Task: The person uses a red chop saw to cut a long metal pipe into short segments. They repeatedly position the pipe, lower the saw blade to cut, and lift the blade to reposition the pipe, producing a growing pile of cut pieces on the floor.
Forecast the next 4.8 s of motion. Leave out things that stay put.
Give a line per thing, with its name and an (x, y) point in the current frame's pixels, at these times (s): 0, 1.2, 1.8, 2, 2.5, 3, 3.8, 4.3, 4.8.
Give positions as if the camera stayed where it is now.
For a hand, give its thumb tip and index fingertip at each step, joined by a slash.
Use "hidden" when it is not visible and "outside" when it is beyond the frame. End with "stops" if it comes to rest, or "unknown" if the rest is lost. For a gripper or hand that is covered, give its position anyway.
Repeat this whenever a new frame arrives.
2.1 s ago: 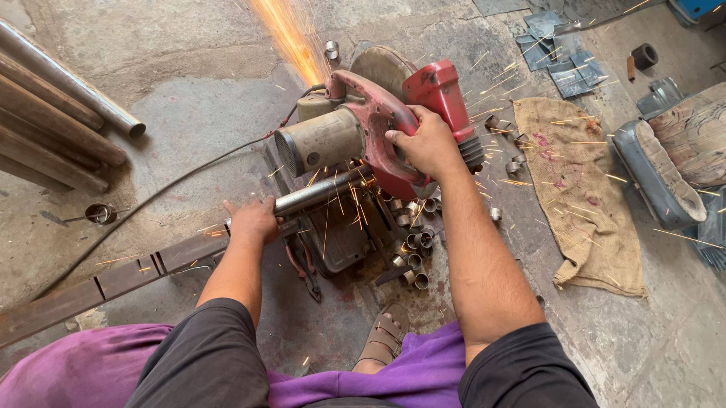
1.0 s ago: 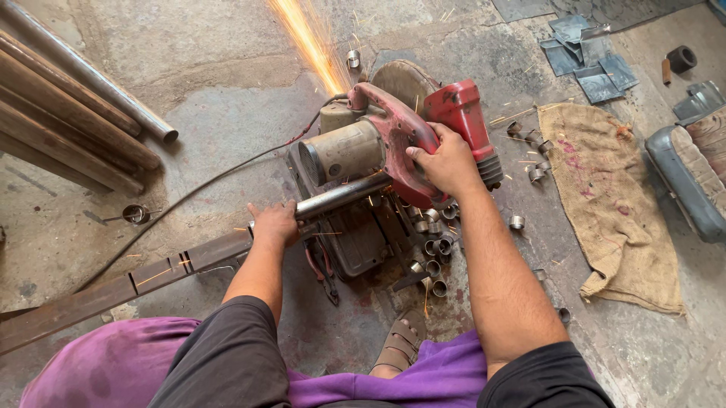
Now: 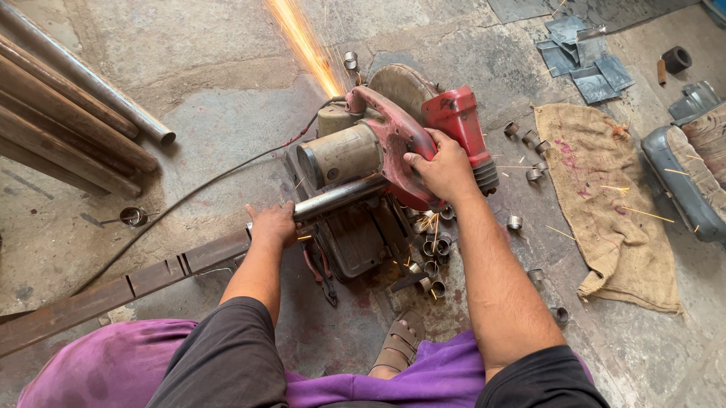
red chop saw: (392, 152) (387, 114) (384, 97) (384, 97) (381, 100) (378, 103) (378, 106) (381, 115) (381, 125)
shiny metal pipe: (320, 204) (317, 204) (316, 183) (326, 190) (320, 202) (326, 197) stops
left hand: (300, 225)/(290, 203) (289, 228)/(286, 207) (290, 213)/(286, 189) (297, 215)/(298, 192) (295, 227)/(292, 204) (300, 223)/(298, 199) (303, 224)/(295, 195) (302, 220)/(293, 206) (304, 222)/(293, 207)
right hand: (407, 157)/(420, 132) (396, 95)/(405, 85) (384, 60)/(396, 45) (385, 61)/(397, 42) (385, 67)/(399, 45) (380, 74)/(394, 56) (381, 77)/(390, 53) (386, 94)/(394, 64) (386, 109)/(396, 86)

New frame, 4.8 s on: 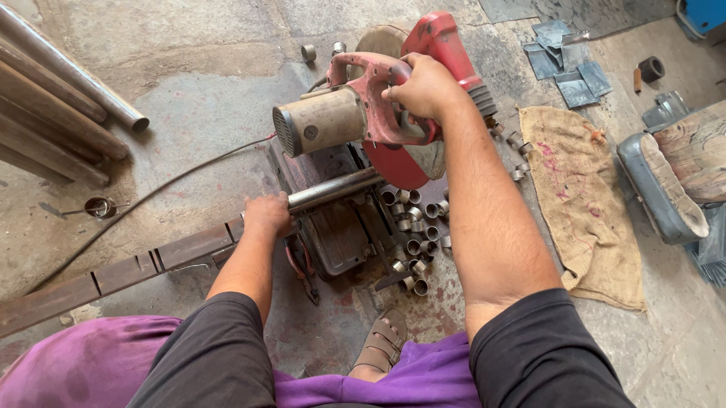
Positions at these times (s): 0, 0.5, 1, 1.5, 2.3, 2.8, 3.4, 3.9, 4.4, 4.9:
right hand: (386, 96)/(396, 73) (385, 99)/(398, 75) (386, 97)/(398, 75) (386, 99)/(399, 77) (388, 101)/(399, 80) (390, 102)/(401, 82) (391, 105)/(402, 85) (391, 108)/(403, 90) (391, 111)/(402, 88) (394, 117)/(405, 94)

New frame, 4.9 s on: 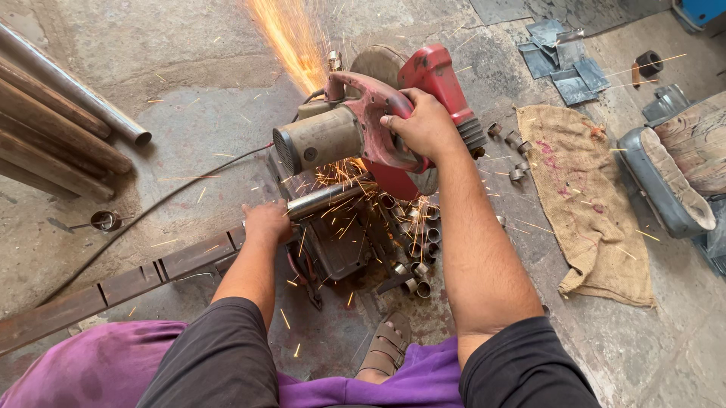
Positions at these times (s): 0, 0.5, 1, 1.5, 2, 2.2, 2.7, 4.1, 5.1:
red chop saw: (374, 133) (375, 137) (375, 140) (376, 143) (377, 146) (377, 147) (376, 150) (376, 155) (370, 99)
right hand: (384, 122)/(395, 98) (384, 129)/(396, 104) (386, 134)/(397, 110) (387, 140)/(399, 115) (388, 146)/(402, 121) (388, 147)/(402, 123) (388, 151)/(402, 126) (388, 158)/(403, 132) (372, 46)/(386, 25)

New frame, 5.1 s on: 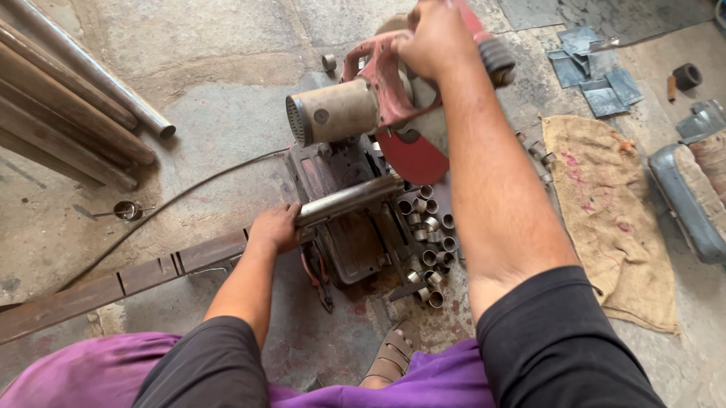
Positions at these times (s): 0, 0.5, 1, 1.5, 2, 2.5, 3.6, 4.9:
red chop saw: (392, 97) (382, 95) (382, 95) (381, 98) (378, 98) (378, 107) (381, 126) (384, 132)
shiny metal pipe: (328, 207) (318, 193) (349, 218) (335, 212) (332, 204) stops
left hand: (299, 229)/(297, 205) (298, 218)/(294, 195) (314, 233)/(324, 211) (305, 236)/(306, 209) (307, 228)/(302, 202) (308, 225)/(296, 210) stops
right hand: (397, 44)/(412, 24) (385, 34)/(393, 40) (396, 30)/(399, 41) (396, 36)/(400, 47) (395, 40)/(398, 50) (384, 55)/(394, 54) (398, 110)/(390, 67) (392, 117)/(398, 73)

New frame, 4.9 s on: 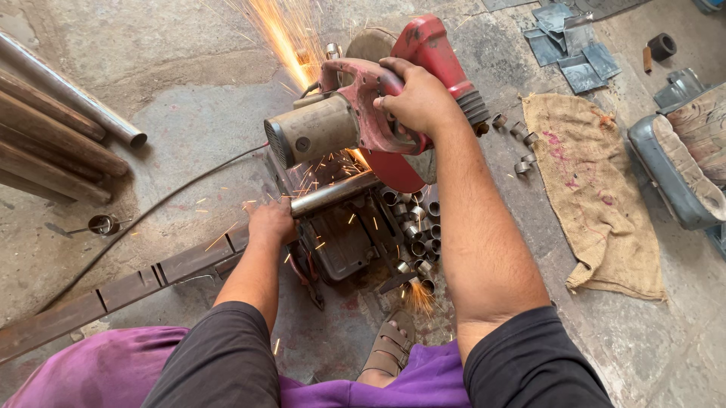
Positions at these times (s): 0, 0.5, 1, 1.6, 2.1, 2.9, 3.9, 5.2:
red chop saw: (370, 124) (371, 122) (372, 124) (373, 126) (373, 129) (373, 136) (376, 144) (377, 151)
right hand: (378, 107)/(383, 58) (379, 105)/(383, 57) (380, 110)/(386, 63) (381, 113)/(388, 67) (382, 118)/(388, 72) (384, 129)/(393, 84) (386, 144)/(396, 99) (389, 158)/(400, 114)

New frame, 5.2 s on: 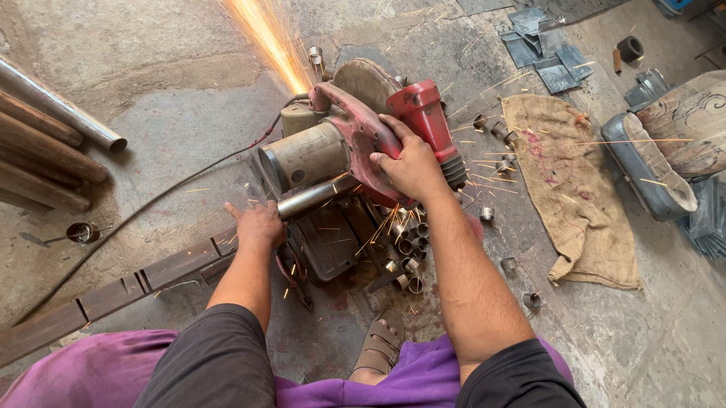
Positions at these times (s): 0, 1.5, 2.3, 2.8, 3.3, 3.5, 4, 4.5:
red chop saw: (361, 152) (364, 155) (337, 93) (339, 94) (337, 98) (335, 99) (332, 100) (336, 111)
shiny metal pipe: (303, 202) (304, 203) (284, 184) (315, 198) (308, 196) stops
left hand: (274, 219)/(269, 209) (273, 220)/(272, 208) (272, 208)/(260, 192) (297, 222)/(287, 198) (288, 219)/(279, 197) stops
right hand: (373, 159)/(383, 114) (377, 165)/(385, 121) (338, 53)/(336, 27) (340, 56)/(337, 23) (337, 62)/(335, 29) (335, 62)/(336, 23) (332, 67)/(332, 24) (342, 88)/(340, 42)

